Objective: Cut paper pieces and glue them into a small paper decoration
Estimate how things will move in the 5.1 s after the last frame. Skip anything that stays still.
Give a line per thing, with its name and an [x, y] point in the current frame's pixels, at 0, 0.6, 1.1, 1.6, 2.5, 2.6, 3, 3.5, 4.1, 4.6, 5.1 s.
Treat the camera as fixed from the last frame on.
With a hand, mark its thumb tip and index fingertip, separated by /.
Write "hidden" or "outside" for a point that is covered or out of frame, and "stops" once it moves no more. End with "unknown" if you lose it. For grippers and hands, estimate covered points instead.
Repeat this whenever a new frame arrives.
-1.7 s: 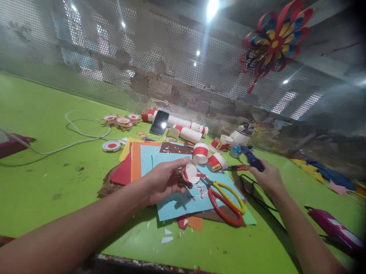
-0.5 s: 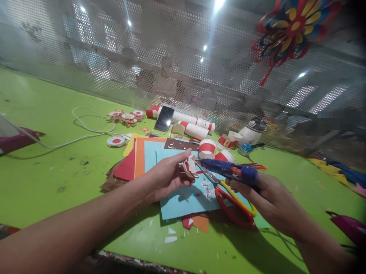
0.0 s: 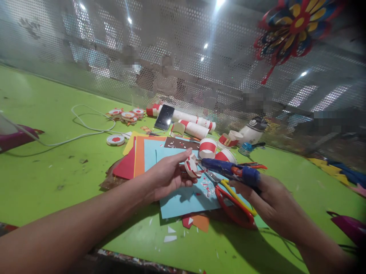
blue hot glue gun: [232, 170] [233, 170] [235, 171] [253, 156] [275, 181] [281, 188] stops
round white paper decoration with red tabs: [192, 167] [192, 167] [192, 167] [193, 167] [198, 176] [197, 176] [193, 175] [192, 173] [194, 169] [196, 170] [201, 174]
left hand: [192, 150]/[200, 163] [192, 150]/[199, 163] [194, 151]/[199, 162] [196, 151]/[200, 162] [198, 161]/[208, 169] [198, 161]/[208, 169] [197, 162]/[204, 170] [197, 160]/[203, 166] [195, 155]/[202, 160] [196, 155]/[204, 162] [200, 159]/[210, 167]
right hand: [235, 184]/[237, 189] [236, 183]/[238, 191] [237, 184]/[239, 189] [246, 162]/[250, 156] [215, 172]/[212, 177] [206, 176]/[204, 182] [201, 175]/[196, 182] [197, 172]/[196, 179] [215, 160]/[215, 163] [225, 157]/[231, 160] [218, 163]/[217, 162]

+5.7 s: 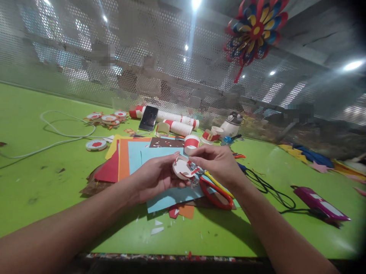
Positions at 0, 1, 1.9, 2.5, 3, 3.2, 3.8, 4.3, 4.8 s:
right hand: [191, 160]/[190, 159] [192, 160]/[189, 161] [190, 160]/[188, 161] [190, 161]/[188, 161] [190, 160]/[189, 161] [190, 161]/[187, 156] [195, 160]/[191, 164] [193, 164]/[191, 167] [191, 164]/[189, 163]

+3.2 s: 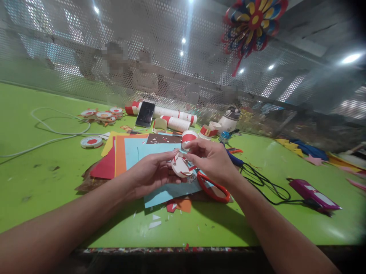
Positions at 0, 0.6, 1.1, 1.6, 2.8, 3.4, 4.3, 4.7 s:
round white paper decoration with red tabs: [181, 166] [180, 166] [182, 168] [181, 168] [170, 143] [177, 148] [173, 160] [174, 159]
left hand: [179, 154]/[189, 156] [179, 153]/[188, 158] [182, 155]/[191, 161] [181, 154]/[190, 161] [162, 138]/[167, 131] [170, 146]/[178, 137] [176, 152]/[173, 157] [178, 153]/[174, 160]
right hand: [187, 156]/[184, 151] [191, 154]/[188, 159] [190, 159]/[187, 162] [188, 159]/[186, 158] [188, 143]/[183, 154] [188, 145]/[184, 143] [178, 154]/[178, 155] [179, 152]/[179, 155]

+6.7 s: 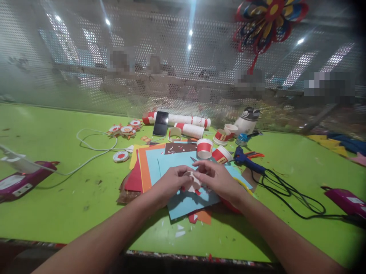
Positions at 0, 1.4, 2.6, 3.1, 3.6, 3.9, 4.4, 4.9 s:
left hand: [196, 178]/[196, 176] [195, 177]/[196, 177] [195, 176]/[193, 177] [200, 176]/[194, 172] [195, 177]/[193, 172] [196, 173]/[191, 165] [193, 170]/[189, 169] [200, 178]/[196, 172]
right hand: [196, 173]/[193, 167] [197, 173]/[193, 175] [196, 173]/[197, 177] [200, 176]/[198, 172] [196, 177]/[193, 168] [200, 173]/[196, 171] [197, 174]/[196, 175] [198, 173]/[197, 176]

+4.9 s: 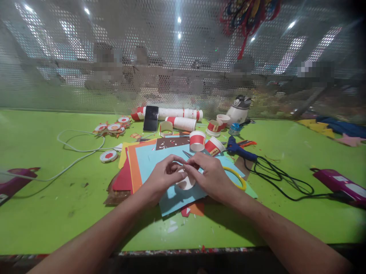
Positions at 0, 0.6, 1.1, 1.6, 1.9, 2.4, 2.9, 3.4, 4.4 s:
round white paper decoration with red tabs: [185, 180] [186, 183] [183, 180] [181, 184] [183, 174] [180, 174] [183, 179] [184, 180] [183, 191]
left hand: [189, 172]/[185, 166] [191, 171]/[185, 171] [189, 169]/[184, 165] [189, 175]/[183, 168] [183, 164]/[183, 158] [179, 165]/[179, 163] [186, 172]/[183, 169] [189, 169]/[184, 170] [191, 182]/[188, 166]
right hand: [187, 166]/[186, 170] [189, 169]/[190, 170] [188, 164]/[188, 168] [187, 173]/[183, 171] [191, 165]/[187, 163] [186, 170]/[183, 164] [187, 167]/[187, 171] [185, 166]/[189, 170] [182, 178]/[178, 178]

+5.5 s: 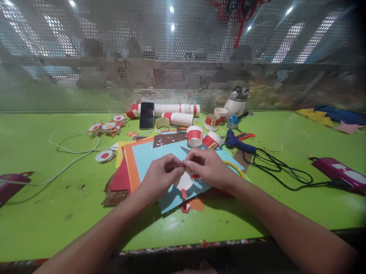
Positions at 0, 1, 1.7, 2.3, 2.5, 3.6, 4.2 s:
round white paper decoration with red tabs: [184, 179] [180, 175] [182, 171] [173, 162] [170, 155] [101, 170] [93, 188]
left hand: [186, 168]/[184, 170] [183, 166]/[178, 165] [180, 165]/[180, 165] [167, 153]/[172, 149] [166, 152]/[171, 150] [96, 162]/[97, 160] [103, 150]/[104, 156]
right hand: [186, 163]/[187, 167] [188, 155]/[189, 161] [187, 163]/[191, 166] [187, 157]/[190, 167] [191, 151]/[195, 159] [185, 169]/[184, 172] [220, 129]/[218, 142]

